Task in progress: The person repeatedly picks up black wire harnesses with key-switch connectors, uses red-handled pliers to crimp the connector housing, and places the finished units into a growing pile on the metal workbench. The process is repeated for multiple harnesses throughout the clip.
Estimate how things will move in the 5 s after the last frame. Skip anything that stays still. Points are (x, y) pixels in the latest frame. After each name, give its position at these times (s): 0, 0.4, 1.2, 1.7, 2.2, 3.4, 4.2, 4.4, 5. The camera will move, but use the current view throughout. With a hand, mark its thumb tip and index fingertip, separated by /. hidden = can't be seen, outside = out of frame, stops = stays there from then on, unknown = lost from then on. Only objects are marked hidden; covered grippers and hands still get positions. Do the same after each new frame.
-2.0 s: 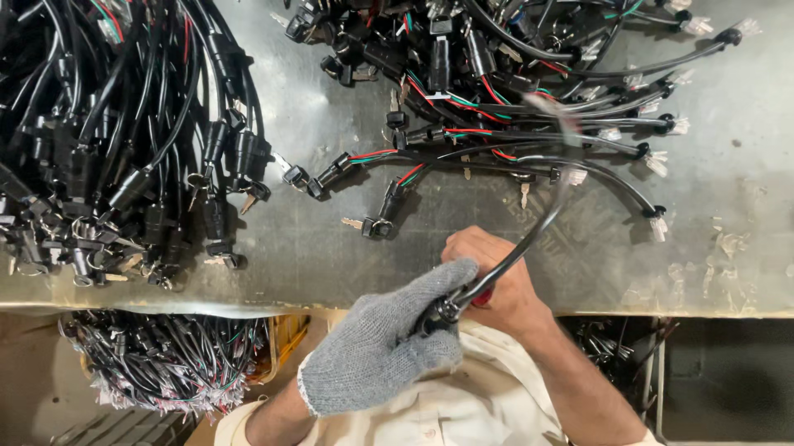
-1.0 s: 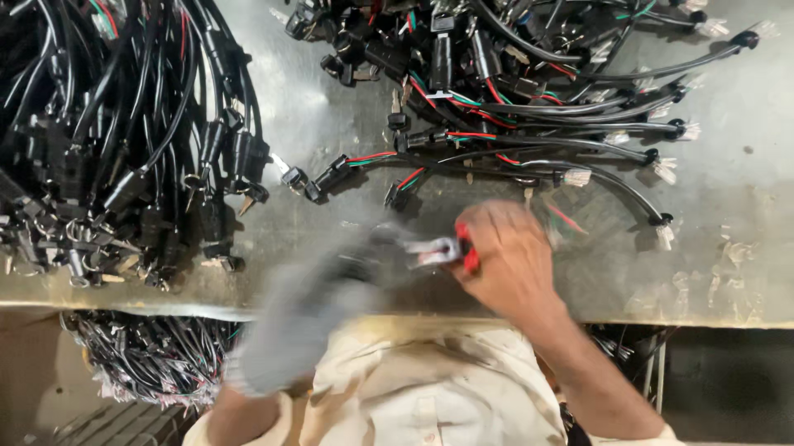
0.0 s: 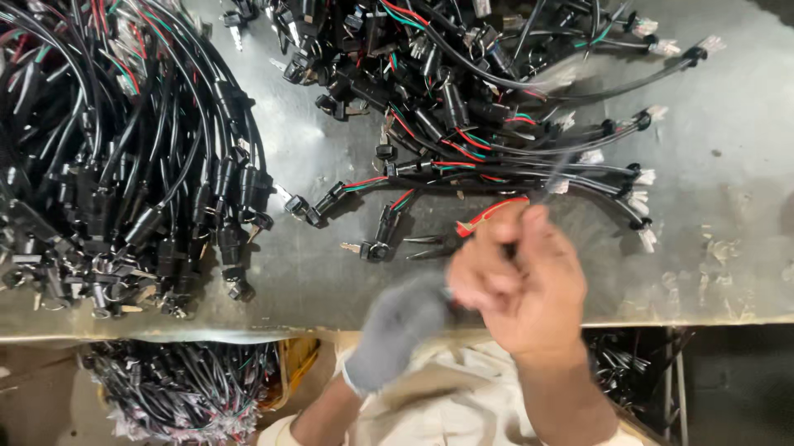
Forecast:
black key-switch wire harness: (527, 223) (412, 298) (563, 327) (532, 272) (360, 273) (372, 205) (361, 279) (409, 239) (460, 189)
left hand: (438, 300)/(446, 281) (365, 239)/(386, 214) (552, 395)/(529, 339) (467, 315)/(479, 357) (439, 286)/(423, 257) (434, 280)/(416, 228) (441, 361)/(447, 342) (448, 313)/(454, 301) (401, 276)/(417, 258)
right hand: (491, 267)/(453, 278) (426, 318)/(431, 297) (774, 250)/(718, 326) (700, 111)/(645, 145) (456, 290)/(457, 249) (456, 287)/(450, 263) (459, 339)/(439, 308) (461, 314)/(439, 276) (470, 259)/(492, 221)

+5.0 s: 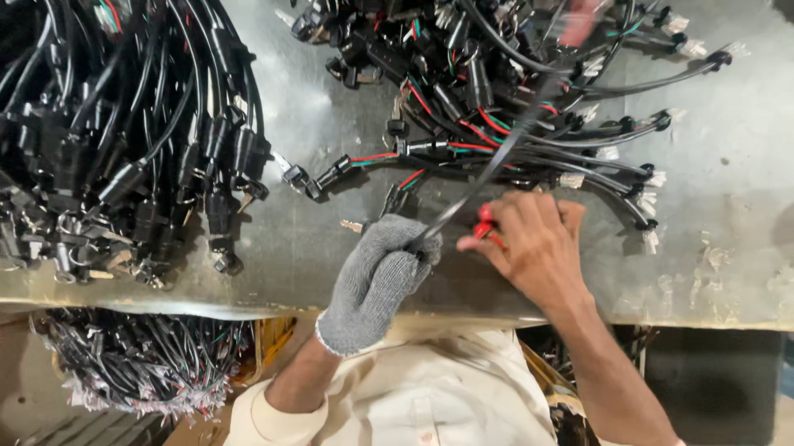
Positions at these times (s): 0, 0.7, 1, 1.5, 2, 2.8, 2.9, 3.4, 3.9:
red-handled pliers: (485, 228) (476, 262) (480, 263) (476, 278) (461, 275) (489, 233) (499, 231) stops
black key-switch wire harness: (486, 173) (517, 230) (499, 214) (506, 191) (510, 190) (190, 143) (151, 56) (169, 50) (169, 50)
black key-switch wire harness: (424, 159) (424, 159) (424, 159) (424, 159) (424, 159) (424, 159) (424, 159) (467, 205) (389, 325)
left hand: (407, 261)/(424, 243) (422, 269)/(426, 236) (447, 315)/(432, 227) (414, 298)/(419, 242) (429, 295)/(413, 220) (234, 193)/(155, 150) (235, 167)/(153, 110) (375, 284)/(385, 266) (384, 259)/(391, 230)
right hand: (468, 248)/(494, 212) (450, 247)/(480, 241) (465, 268)/(463, 244) (470, 283)/(475, 256) (459, 286)/(465, 266) (449, 265)/(483, 204) (447, 214)/(456, 183) (561, 213)/(586, 209) (437, 325)/(422, 329)

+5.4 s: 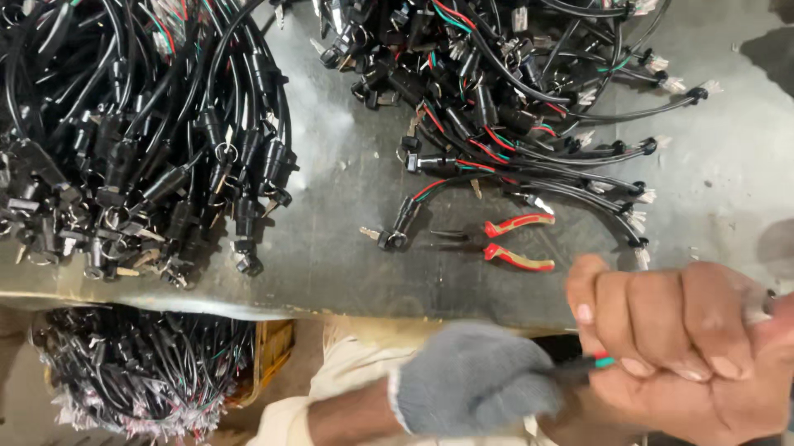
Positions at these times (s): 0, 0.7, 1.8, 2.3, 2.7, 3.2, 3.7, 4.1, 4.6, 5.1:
red-handled pliers: (499, 240) (499, 240) (499, 240) (499, 240) (499, 240) (499, 240) (564, 260) (484, 286) (476, 288) (470, 289)
black key-switch wire harness: (577, 368) (394, 285) (350, 278) (357, 247) (339, 323) (406, 180) (536, 197) (526, 221) (525, 231) (492, 200)
left hand: (551, 383)/(542, 360) (446, 282)/(445, 251) (457, 296)/(452, 268) (462, 306)/(466, 272) (454, 349)/(468, 313) (435, 269)/(443, 229) (447, 293)/(466, 277) (430, 291)/(436, 255) (443, 322)/(445, 238) (431, 304)/(426, 252)
right hand: (764, 319)/(728, 359) (457, 281)/(472, 243) (472, 296)/(465, 267) (464, 300)/(447, 281) (457, 345)/(424, 308) (449, 305)/(462, 255) (502, 288)/(499, 272) (460, 294)/(465, 264) (441, 290)/(464, 279) (453, 298)/(467, 278)

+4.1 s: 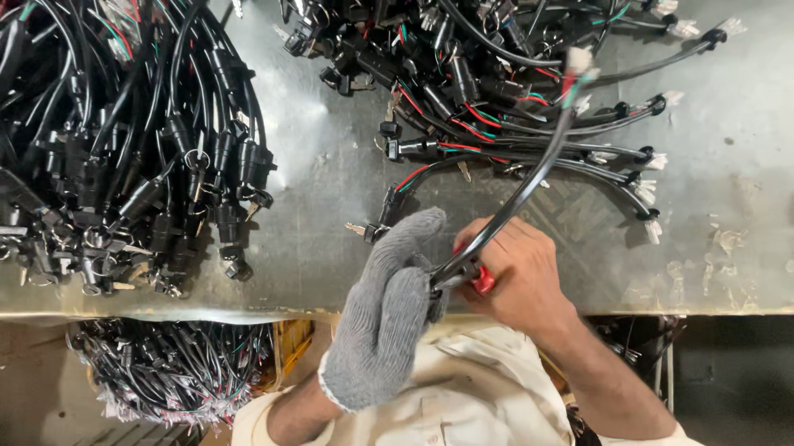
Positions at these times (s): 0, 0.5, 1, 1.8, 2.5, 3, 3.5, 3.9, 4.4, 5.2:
red-handled pliers: (476, 274) (470, 275) (464, 277) (456, 279) (468, 287) (464, 283) (484, 293) (465, 230) (478, 231) (478, 231)
black key-switch wire harness: (515, 202) (511, 215) (481, 180) (484, 177) (519, 232) (502, 207) (548, 259) (126, 154) (119, 90) (119, 90)
black key-switch wire harness: hidden hidden hidden hidden hidden hidden hidden hidden (549, 103) (509, 210)
black key-switch wire harness: hidden hidden hidden hidden hidden hidden hidden hidden (479, 94) (478, 218)
left hand: (417, 284)/(422, 245) (431, 317)/(428, 227) (426, 294)/(414, 242) (429, 290)/(406, 219) (448, 319)/(445, 245) (425, 289)/(417, 226) (438, 334)/(453, 266) (159, 224)/(110, 159) (418, 213)/(406, 158) (459, 307)/(467, 285)
right hand: (458, 280)/(459, 249) (439, 276)/(461, 263) (452, 284)/(464, 263) (445, 287)/(453, 264) (451, 300)/(453, 268) (463, 290)/(463, 257) (446, 290)/(461, 265) (450, 225)/(481, 175) (573, 119)/(553, 112) (534, 218)/(520, 190)

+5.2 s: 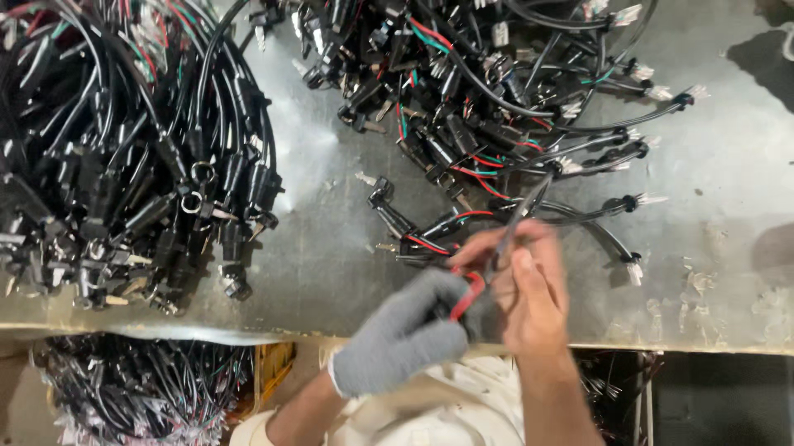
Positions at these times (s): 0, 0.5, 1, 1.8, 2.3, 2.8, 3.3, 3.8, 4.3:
black key-switch wire harness: (502, 245) (472, 283) (428, 268) (572, 311) (352, 328) (318, 284) (310, 293) (364, 200) (326, 259)
left hand: (453, 336)/(460, 315) (414, 276)/(430, 240) (441, 280)/(444, 242) (460, 348)/(464, 350) (437, 301)/(421, 285) (418, 296)/(417, 280) (437, 313)/(426, 265) (444, 319)/(450, 273) (433, 343)/(435, 333)
right hand: (526, 254)/(513, 228) (467, 305)/(457, 296) (482, 279)/(482, 255) (708, 223)/(661, 204) (449, 303)/(459, 261) (448, 309)/(447, 274) (450, 313)/(450, 281) (447, 314)/(434, 309) (443, 344)/(420, 320)

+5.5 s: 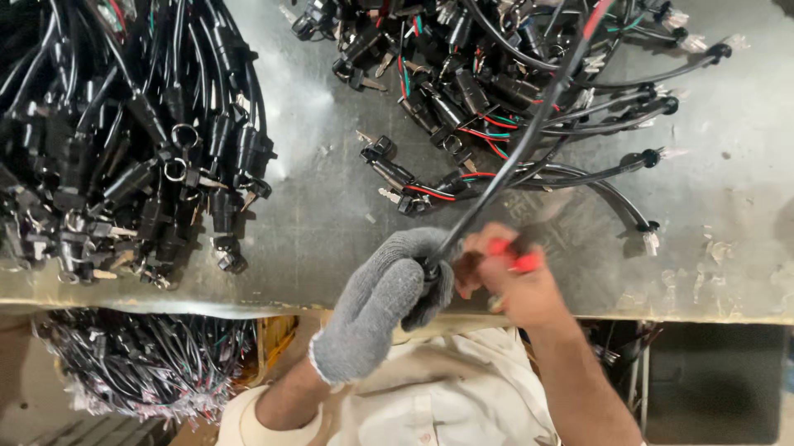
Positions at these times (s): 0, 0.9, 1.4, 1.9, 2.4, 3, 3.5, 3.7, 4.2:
red-handled pliers: (516, 253) (475, 267) (487, 272) (494, 285) (501, 290) (489, 256) stops
black key-switch wire harness: (511, 164) (495, 168) (532, 176) (554, 237) (539, 270) (183, 123) hidden hidden hidden
black key-switch wire harness: (478, 192) (478, 192) (478, 192) (478, 192) (478, 192) (478, 192) (508, 166) (517, 240) (451, 263)
left hand: (410, 277)/(441, 256) (444, 298)/(419, 229) (428, 283)/(436, 233) (448, 324)/(462, 251) (449, 338)/(477, 264) (331, 232)/(315, 192) (462, 241)/(465, 224) (467, 294)/(487, 283) (396, 235)/(417, 221)
right hand: (466, 268)/(471, 235) (454, 278)/(468, 251) (458, 281)/(474, 261) (448, 294)/(460, 262) (449, 282)/(469, 266) (456, 223)/(465, 185) (550, 191)/(574, 188) (538, 204)/(513, 206) (475, 281)/(470, 263)

